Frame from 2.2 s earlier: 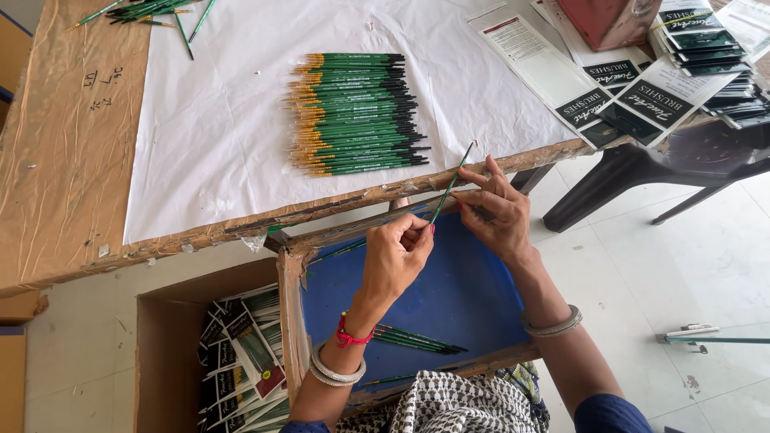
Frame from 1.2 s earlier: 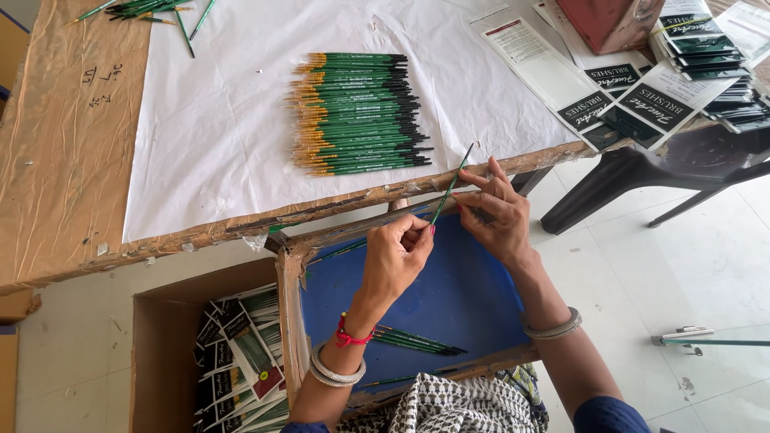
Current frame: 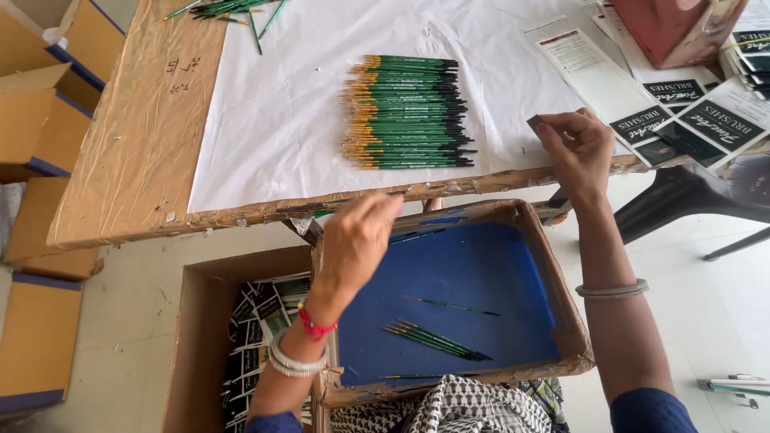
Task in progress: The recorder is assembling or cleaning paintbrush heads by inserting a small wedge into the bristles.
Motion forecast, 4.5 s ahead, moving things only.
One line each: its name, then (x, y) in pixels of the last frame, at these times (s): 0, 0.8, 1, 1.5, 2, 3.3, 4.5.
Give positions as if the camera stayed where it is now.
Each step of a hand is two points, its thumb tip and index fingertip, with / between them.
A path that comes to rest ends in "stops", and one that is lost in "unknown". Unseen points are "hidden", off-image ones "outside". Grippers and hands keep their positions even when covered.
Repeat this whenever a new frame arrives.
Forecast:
small flat metal blade: (535, 123) (550, 129) (538, 146) (451, 193) (450, 199) (456, 189) (466, 169)
thin green paintbrush: hidden (457, 162) (457, 174) (453, 183) stops
left hand: (398, 214)/(398, 203) (415, 208)/(411, 205) (436, 223)/(435, 219) (435, 229)/(438, 230) stops
right hand: (543, 128)/(541, 120) (557, 127)/(556, 122) (541, 152)/(540, 148) (463, 198)/(453, 188) (462, 205)/(452, 196) (466, 195)/(460, 183) (478, 171)/(473, 162)

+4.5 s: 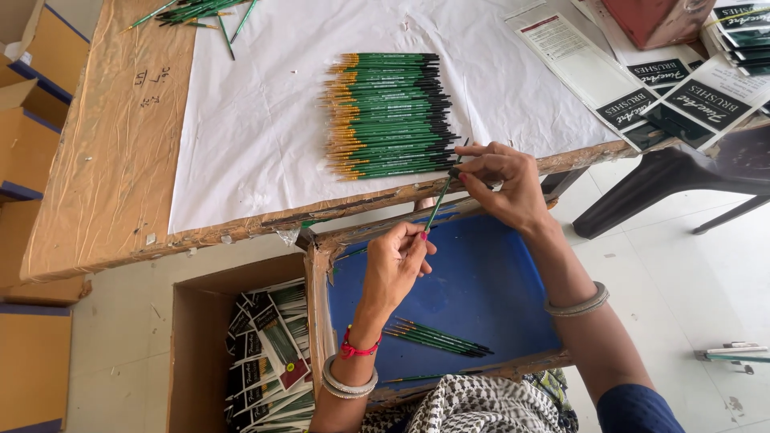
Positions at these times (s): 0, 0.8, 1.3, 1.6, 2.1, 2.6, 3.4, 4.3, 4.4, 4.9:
small flat metal blade: (455, 173) (458, 176) (458, 179) (457, 180) (468, 165) (483, 198) hidden (555, 118) (566, 118) (472, 196)
thin green paintbrush: (444, 190) (451, 187) (451, 187) (449, 189) (449, 192) (443, 203) (499, 275) (419, 296) stops
thin green paintbrush: hidden hidden hidden hidden hidden hidden hidden (451, 165) (494, 165) (498, 166)
left hand: (425, 237)/(431, 234) (428, 236)/(430, 232) (429, 237)/(429, 234) (428, 238)/(428, 234) (428, 242)/(430, 235) (421, 253)/(423, 241) (465, 306)/(465, 291) (386, 190)/(380, 192) (421, 211)/(416, 208) (449, 224)/(446, 227)
right hand: (466, 175)/(461, 166) (464, 183)/(459, 173) (466, 186)/(461, 175) (463, 188)/(459, 177) (475, 172)/(471, 166) (485, 209)/(486, 199) (500, 171)/(500, 172) (560, 112)/(560, 107) (567, 115)/(564, 112) (483, 201)/(480, 194)

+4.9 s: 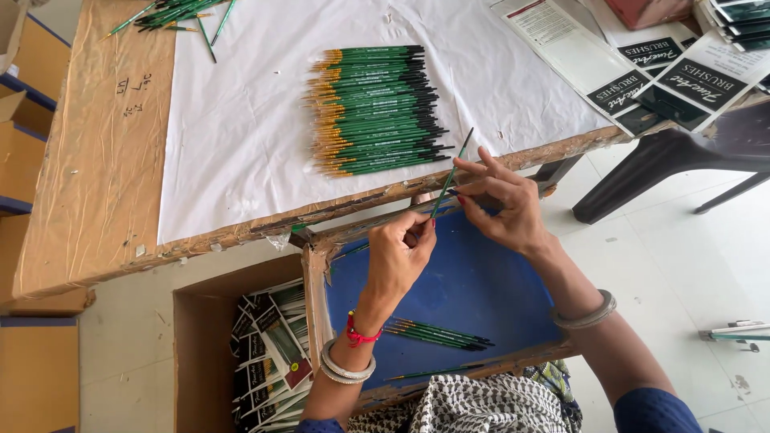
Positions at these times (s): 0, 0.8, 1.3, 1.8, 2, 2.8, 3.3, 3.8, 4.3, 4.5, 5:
small flat metal blade: (456, 192) (449, 197) (450, 193) (517, 139) (514, 105) (524, 139) (448, 204) (451, 199) (445, 207) (446, 208) (495, 128)
thin green paintbrush: (451, 176) (449, 177) (449, 177) (457, 356) stops
thin green paintbrush: hidden hidden hidden hidden hidden (442, 194) (447, 191) (421, 198) (426, 196) (427, 198) (428, 274)
left hand: (434, 222)/(431, 224) (434, 223)/(434, 225) (433, 224)/(434, 228) (411, 250)/(404, 242) (357, 190)/(354, 184) (421, 230)/(417, 228) (432, 235)/(428, 238) (435, 237)/(429, 239) (433, 236)/(430, 239) (432, 237)/(429, 240) (416, 268)/(408, 257)
right hand: (467, 196)/(464, 190) (462, 201)/(456, 193) (460, 197)/(455, 188) (524, 136)/(524, 133) (521, 113)/(521, 109) (528, 143)/(528, 139) (461, 208)/(455, 202) (462, 205)/(457, 200) (459, 211)/(452, 206) (460, 210)/(455, 205) (501, 134)/(502, 126)

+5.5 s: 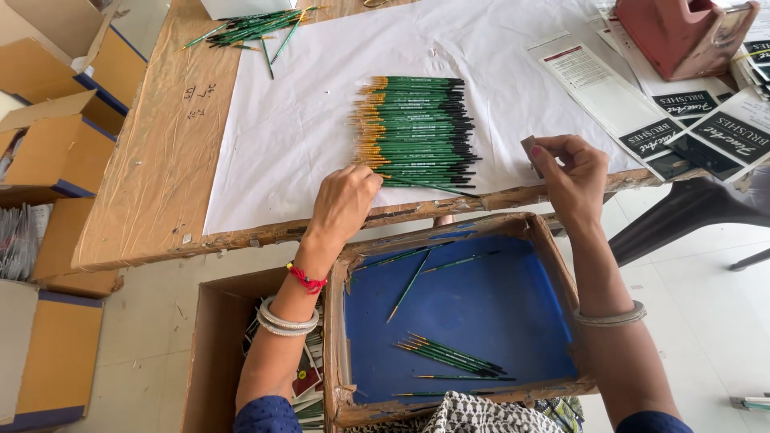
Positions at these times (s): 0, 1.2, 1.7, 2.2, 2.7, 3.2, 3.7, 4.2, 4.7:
small flat metal blade: (531, 149) (535, 151) (539, 152) (546, 154) (525, 187) (499, 201) stops
thin green paintbrush: (427, 185) (405, 200) (286, 76) stops
thin green paintbrush: hidden hidden (433, 186) (442, 207) (480, 197) (479, 194) (474, 193) (469, 195) (467, 198)
left hand: (374, 184)/(377, 180) (378, 189)/(378, 188) (387, 185)/(386, 176) (405, 214)/(403, 209) (436, 234)/(436, 223) (443, 236)/(442, 224) (438, 234)/(438, 223) (432, 235)/(433, 227) (429, 239)/(430, 231)
right hand: (536, 149)/(535, 142) (541, 149)/(540, 142) (543, 151)/(543, 144) (552, 154)/(551, 148) (531, 193)/(532, 185) (505, 205)/(505, 198) stops

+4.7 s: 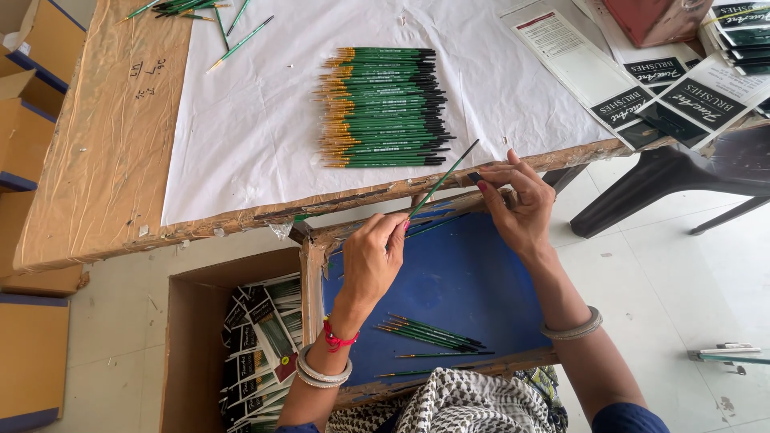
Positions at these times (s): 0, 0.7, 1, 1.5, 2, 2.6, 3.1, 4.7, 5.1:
small flat metal blade: (474, 178) (443, 192) (440, 192) (450, 174) (442, 205) (463, 195) (487, 181) (529, 128) (527, 132)
thin green paintbrush: (443, 178) (424, 207) (420, 210) (421, 207) (425, 202) (425, 200) (422, 230) (432, 232) (432, 232)
left hand: (405, 222)/(406, 214) (400, 250)/(399, 242) (399, 250)/(399, 242) (397, 247)/(398, 240) (395, 246)/(396, 240) (394, 241)/(396, 238) (390, 255)/(391, 248) outside/(551, 426) (418, 300)/(416, 303)
right hand: (482, 182)/(484, 177) (454, 197)/(451, 191) (452, 196)/(449, 189) (456, 183)/(452, 175) (453, 206)/(451, 202) (470, 198)/(470, 197) (493, 183)/(494, 180) (537, 132)/(538, 127) (535, 130)/(535, 126)

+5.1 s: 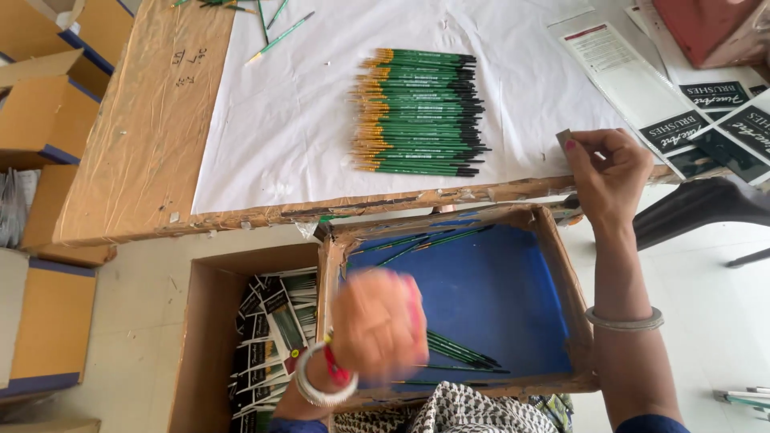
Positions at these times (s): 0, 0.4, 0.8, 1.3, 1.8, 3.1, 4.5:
small flat metal blade: (564, 140) (568, 133) (582, 145) (514, 202) (497, 204) (505, 185) (580, 110)
thin green paintbrush: hidden (424, 169) (493, 192) (503, 189) (499, 191) (500, 233) hidden
left hand: (435, 304)/(434, 307) (367, 170)/(373, 161) (440, 221)/(437, 214) (477, 231)/(471, 225) (478, 234)/(472, 227) (488, 258)/(482, 253) (412, 210)/(411, 204)
right hand: (573, 138)/(574, 134) (576, 139)/(577, 132) (588, 149)/(589, 144) (526, 206)/(523, 198) (511, 211)/(503, 198) (512, 193)/(510, 181) (587, 105)/(585, 98)

